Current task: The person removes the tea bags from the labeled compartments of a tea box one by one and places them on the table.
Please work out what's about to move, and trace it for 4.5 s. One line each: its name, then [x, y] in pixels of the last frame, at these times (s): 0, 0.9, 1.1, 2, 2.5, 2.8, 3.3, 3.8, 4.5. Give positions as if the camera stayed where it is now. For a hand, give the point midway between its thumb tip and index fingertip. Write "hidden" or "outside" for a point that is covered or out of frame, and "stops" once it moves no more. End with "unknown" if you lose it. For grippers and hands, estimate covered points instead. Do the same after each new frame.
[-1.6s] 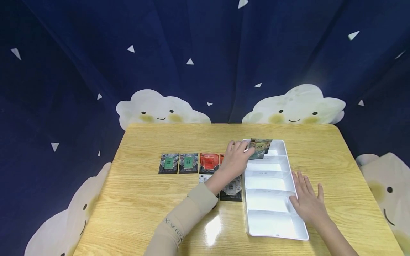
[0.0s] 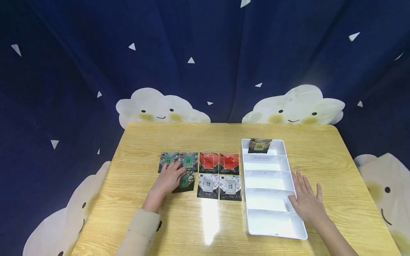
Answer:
left hand: [188, 173] [188, 175] [187, 175] [188, 174] [199, 164] [218, 157] [247, 144] [261, 141] [263, 144]

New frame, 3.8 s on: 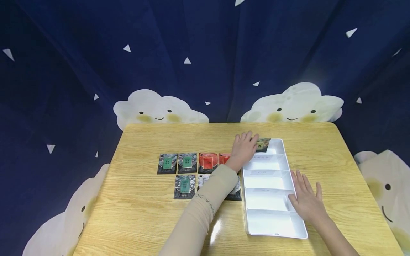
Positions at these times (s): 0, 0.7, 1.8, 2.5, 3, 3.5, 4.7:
yellow tea bag packet: [261, 145] [263, 148] [261, 145] [237, 148] [209, 158] [181, 169] hidden
left hand: [260, 140] [262, 143] [257, 142] [233, 145] [205, 154] [177, 166] unknown

